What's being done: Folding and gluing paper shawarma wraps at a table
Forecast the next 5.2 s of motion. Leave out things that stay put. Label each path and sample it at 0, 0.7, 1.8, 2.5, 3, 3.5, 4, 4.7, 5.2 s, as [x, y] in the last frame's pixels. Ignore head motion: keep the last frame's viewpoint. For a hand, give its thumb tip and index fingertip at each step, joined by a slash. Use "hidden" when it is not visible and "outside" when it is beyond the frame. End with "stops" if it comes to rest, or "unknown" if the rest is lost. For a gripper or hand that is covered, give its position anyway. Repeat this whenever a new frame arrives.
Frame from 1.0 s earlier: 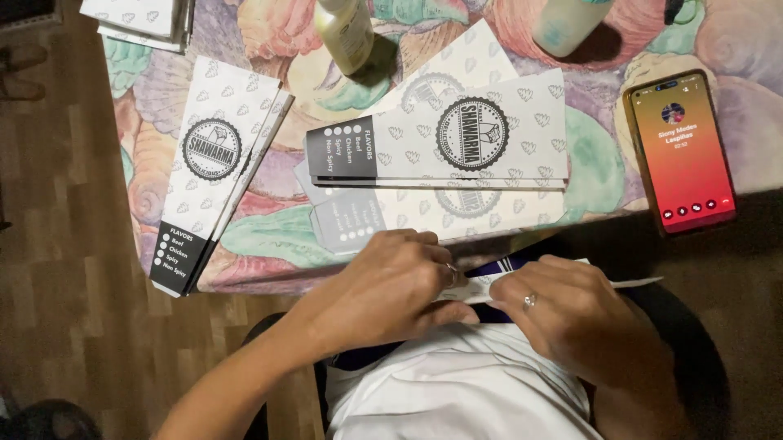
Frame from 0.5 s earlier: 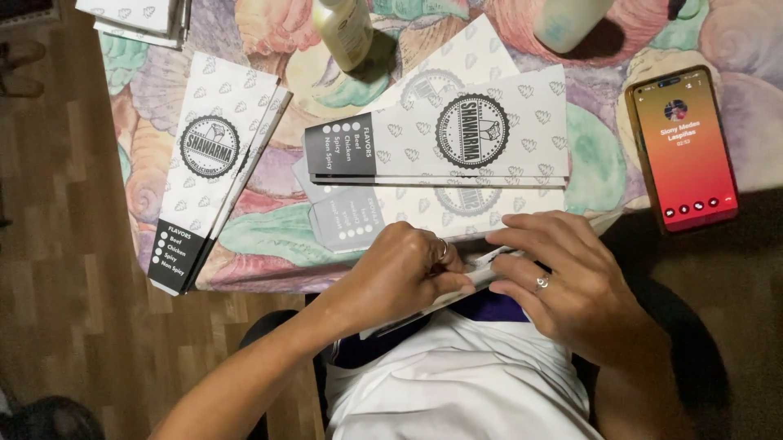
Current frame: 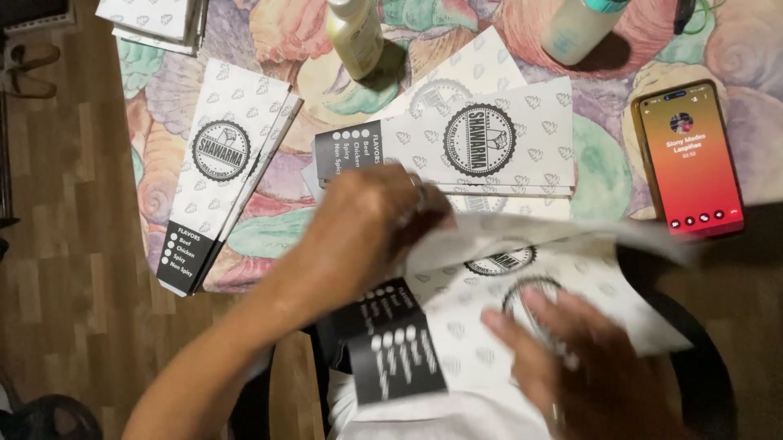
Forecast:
white printed shawarma wrapper: [502, 244] [457, 134] [458, 133] [458, 133] [458, 133] hidden hidden hidden hidden
white printed shawarma wrapper: [502, 320] [499, 344] [490, 267] [505, 248] [465, 107] [454, 120] hidden hidden hidden
white printed shawarma wrapper: hidden hidden hidden [511, 308] [517, 369] [502, 168] [451, 128] [463, 156] [461, 157]
left hand: [445, 223]/[440, 222] [420, 172]/[415, 164] [485, 285]/[468, 287] [447, 240]/[427, 259] [369, 87]/[384, 89] [408, 193]/[403, 185] [372, 182]/[361, 108] [376, 184]/[413, 96] [443, 167]/[435, 99]
right hand: [519, 347]/[493, 319] [527, 372]/[513, 364] [502, 272]/[510, 273] [489, 344]/[487, 323] [550, 434]/[539, 415] [597, 193]/[565, 168] [471, 214]/[444, 104] [501, 198]/[448, 107] [457, 176]/[462, 93]

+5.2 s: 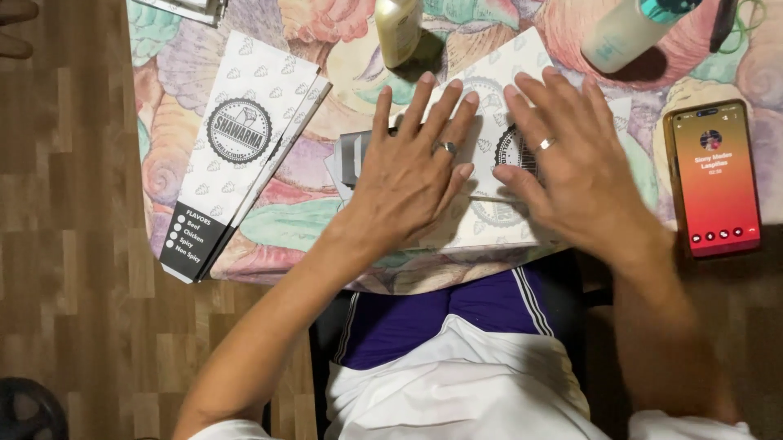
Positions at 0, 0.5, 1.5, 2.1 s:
stack of folded shawarma wrappers: [237, 147] [237, 147] [231, 150] [229, 166]
left hand: [473, 167]/[472, 96] [465, 169]/[464, 107] [252, 218]/[180, 158] [247, 283]/[123, 211]
right hand: [489, 177]/[504, 93] [482, 178]/[500, 106] [524, 159]/[515, 105] [531, 157]/[537, 90]

